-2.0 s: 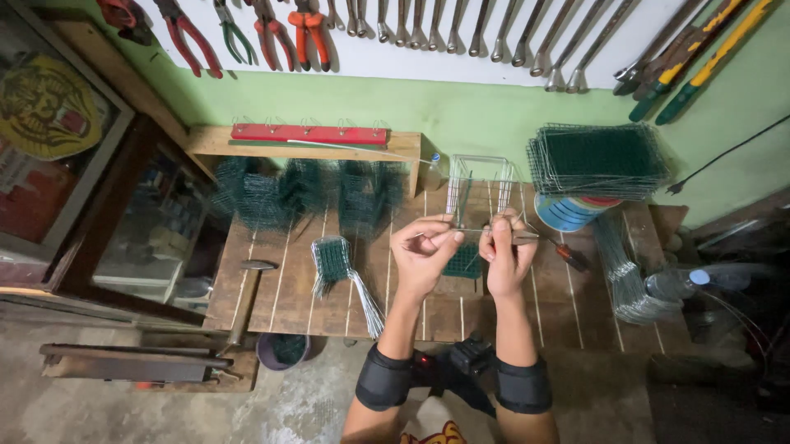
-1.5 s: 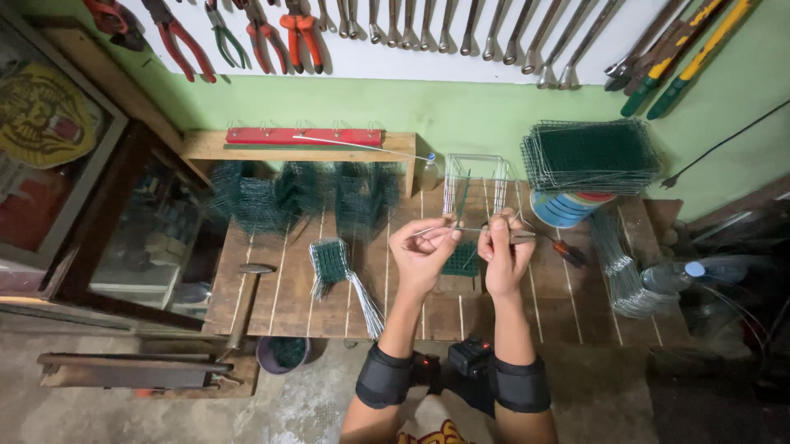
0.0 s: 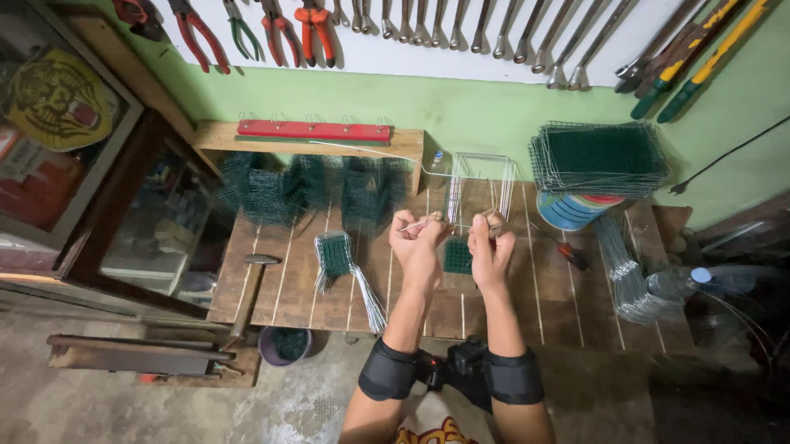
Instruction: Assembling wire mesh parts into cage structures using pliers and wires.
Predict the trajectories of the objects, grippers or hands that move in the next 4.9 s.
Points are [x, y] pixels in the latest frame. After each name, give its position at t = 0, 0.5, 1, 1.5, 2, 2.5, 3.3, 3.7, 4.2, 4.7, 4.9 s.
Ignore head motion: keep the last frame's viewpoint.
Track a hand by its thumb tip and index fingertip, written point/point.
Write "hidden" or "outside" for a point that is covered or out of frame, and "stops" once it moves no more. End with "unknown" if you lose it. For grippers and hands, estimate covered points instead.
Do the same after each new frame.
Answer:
red-handled pliers: [495, 228] [506, 228] [498, 232] [511, 223] [515, 221] [504, 223] [508, 219] [497, 221] [505, 219] [492, 223] [491, 224]
bent wire frame with green mesh piece: [453, 197] [470, 186] [465, 191] [475, 187] [477, 184] [471, 188] [446, 179] [450, 184] [459, 185] [451, 189] [451, 187]
left hand: [436, 219]/[416, 219] [452, 226]/[414, 191] [443, 220]/[413, 197] [426, 215]/[412, 188] [453, 221]/[393, 179] [461, 229]/[457, 197] [436, 210]/[421, 181] [448, 217]/[430, 184] [456, 230]/[441, 188] [445, 228]/[437, 193] [446, 228]/[436, 194]
right hand: [479, 217]/[476, 231] [492, 213]/[484, 232] [482, 217]/[475, 235] [496, 210]/[488, 230] [501, 207]/[489, 222] [490, 209]/[481, 223] [485, 211]/[475, 215] [475, 214]/[468, 215] [489, 209]/[478, 216] [472, 216]/[467, 228] [470, 215]/[468, 231]

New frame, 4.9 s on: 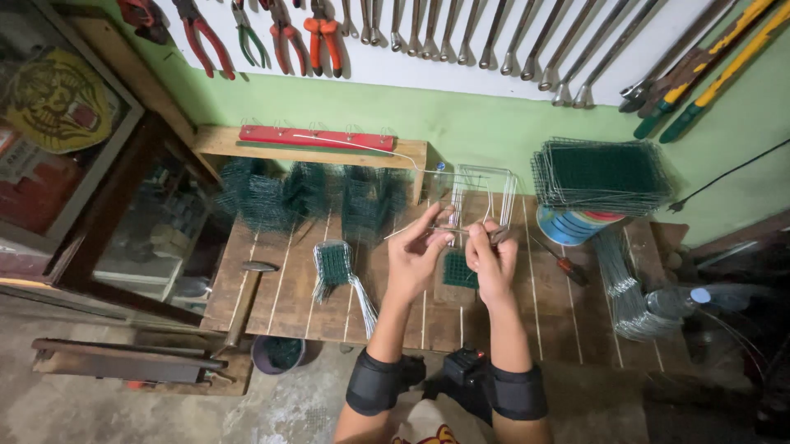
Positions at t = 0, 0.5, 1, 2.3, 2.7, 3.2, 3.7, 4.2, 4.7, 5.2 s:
red-handled pliers: [496, 236] [496, 240] [493, 240] [489, 248] [490, 247] [491, 247] [485, 250] [512, 239] stops
bent wire frame with green mesh piece: [457, 199] [459, 204] [454, 203] [444, 209] [449, 207] [451, 208] [451, 212] [448, 230] [454, 228] [453, 225]
left hand: [451, 239]/[441, 205] [450, 231]/[440, 207] [450, 238]/[445, 211] [452, 245]/[436, 212] [450, 239]/[437, 208] [452, 243]/[451, 211] [447, 240]/[451, 219] [424, 243]/[442, 224] [438, 238]/[445, 222] [426, 229]/[427, 214]
right hand: [475, 227]/[473, 243] [474, 231]/[472, 244] [474, 230]/[473, 243] [465, 237]/[458, 249] [468, 237]/[463, 250] [473, 237]/[473, 251] [469, 242]/[467, 253] [496, 230]/[486, 227] [495, 228]/[484, 227] [496, 228]/[488, 217]

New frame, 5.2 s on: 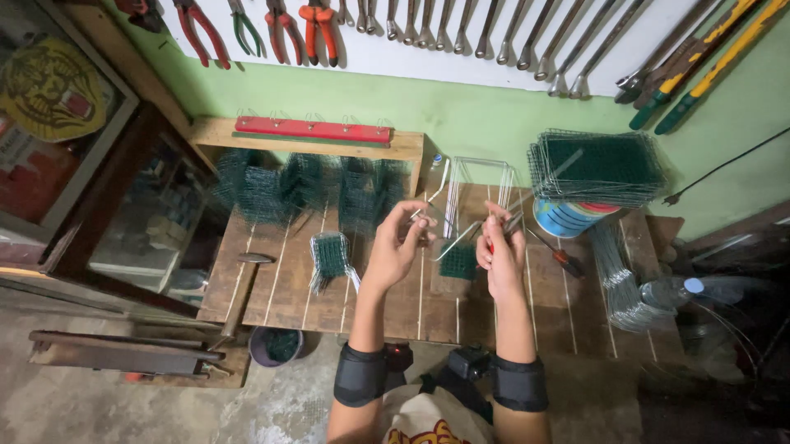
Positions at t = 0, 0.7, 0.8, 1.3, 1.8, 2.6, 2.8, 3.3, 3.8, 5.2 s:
red-handled pliers: [509, 227] [516, 240] [516, 241] [502, 246] [504, 246] [547, 238] [564, 234] [562, 236] [563, 241] [562, 243]
bent wire frame with green mesh piece: [447, 216] [453, 200] [452, 200] [436, 204] [441, 202] [491, 199] [499, 191] [501, 190] [502, 192] [508, 192]
left hand: [420, 219]/[421, 204] [448, 242]/[441, 213] [451, 240]/[447, 213] [458, 244]/[452, 208] [457, 241]/[450, 207] [498, 222]/[491, 201] [513, 241]/[495, 193] [506, 226]/[501, 195] [502, 229]/[495, 201] [504, 225]/[494, 202]
right hand: [491, 219]/[482, 208] [501, 225]/[494, 231] [499, 227]/[492, 233] [483, 232]/[474, 241] [484, 233]/[477, 240] [527, 224]/[521, 234] [547, 219]/[548, 227] [544, 220]/[536, 229] [543, 225]/[535, 230] [541, 228]/[532, 232]

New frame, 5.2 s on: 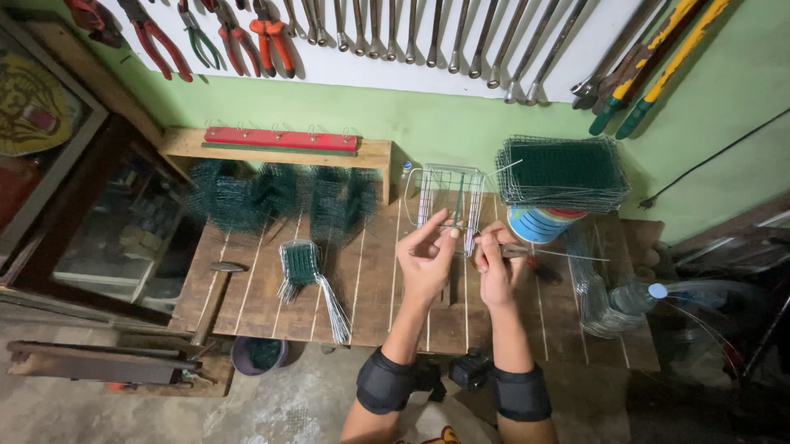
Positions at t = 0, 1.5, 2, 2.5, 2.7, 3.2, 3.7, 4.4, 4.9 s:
red-handled pliers: [509, 252] [507, 251] [514, 250] [529, 250] [524, 245] [514, 240] [487, 237] [457, 222] [449, 214]
bent wire frame with green mesh piece: [454, 201] [453, 205] [458, 206] [464, 202] [465, 203] [463, 202] [446, 196] [418, 182] [411, 177]
left hand: [450, 234]/[441, 212] [450, 230]/[446, 218] [456, 228]/[451, 211] [466, 237]/[457, 203] [467, 239]/[456, 205] [465, 239]/[462, 205] [437, 233]/[431, 203] [393, 217]/[391, 182] [389, 212]/[387, 184]
right hand: [487, 237]/[480, 241] [486, 237]/[479, 247] [496, 234]/[494, 240] [510, 231]/[506, 240] [502, 234]/[501, 235] [490, 227]/[489, 233] [460, 225]/[460, 225] [432, 205]/[434, 210] [421, 201]/[427, 215]

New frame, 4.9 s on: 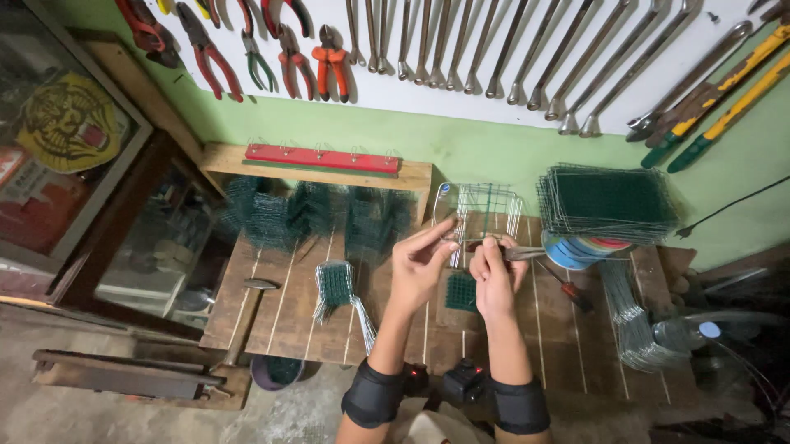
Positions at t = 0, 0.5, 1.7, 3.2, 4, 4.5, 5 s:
red-handled pliers: [517, 253] [508, 253] [496, 252] [504, 237] [489, 249] [494, 249] [476, 236]
bent wire frame with green mesh piece: [480, 215] [472, 213] [458, 213] [455, 197] [443, 203] [448, 200] [432, 199]
left hand: [458, 249]/[456, 222] [446, 238]/[443, 217] [432, 238]/[433, 216] [446, 238]/[450, 228] [447, 234]/[445, 221] [454, 235]/[451, 225] [443, 232]/[436, 221]
right hand: [488, 238]/[493, 253] [481, 240]/[484, 247] [470, 237]/[469, 244] [504, 223]/[485, 209] [462, 238]/[463, 236] [468, 236]/[472, 233] [462, 236]/[462, 231]

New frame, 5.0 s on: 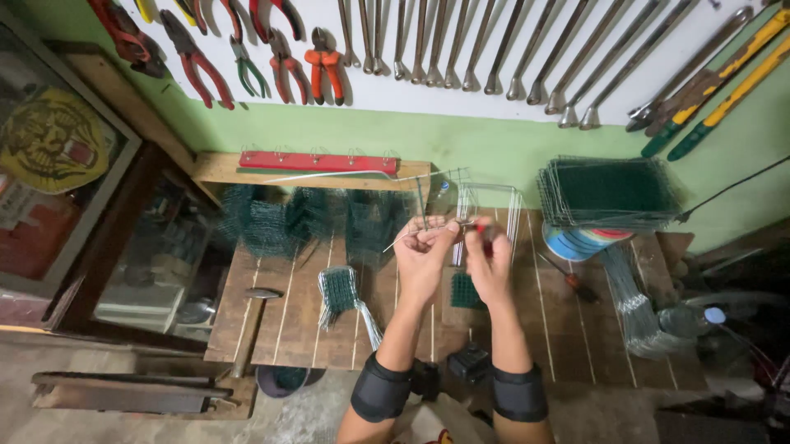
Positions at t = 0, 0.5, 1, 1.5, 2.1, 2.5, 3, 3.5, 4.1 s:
red-handled pliers: [486, 233] [464, 235] [469, 234] [475, 228] [493, 211] [483, 217] [473, 223] [469, 227] [520, 218]
bent wire frame with green mesh piece: [441, 197] [426, 199] [435, 200] [444, 193] [447, 194] [443, 194] [434, 199] [436, 202] [456, 204]
left hand: [453, 230]/[446, 220] [443, 227]/[432, 227] [450, 226]/[441, 224] [448, 220]/[437, 220] [459, 225]/[450, 227] [460, 224]/[456, 221] [454, 224]/[442, 225] stops
right hand: [472, 233]/[471, 228] [463, 237]/[451, 229] [469, 229]/[457, 240] [471, 225]/[478, 225] [471, 218]/[485, 209] [475, 213]/[482, 211] [467, 220]/[476, 219] [470, 230]/[472, 239] [501, 210]/[491, 211]

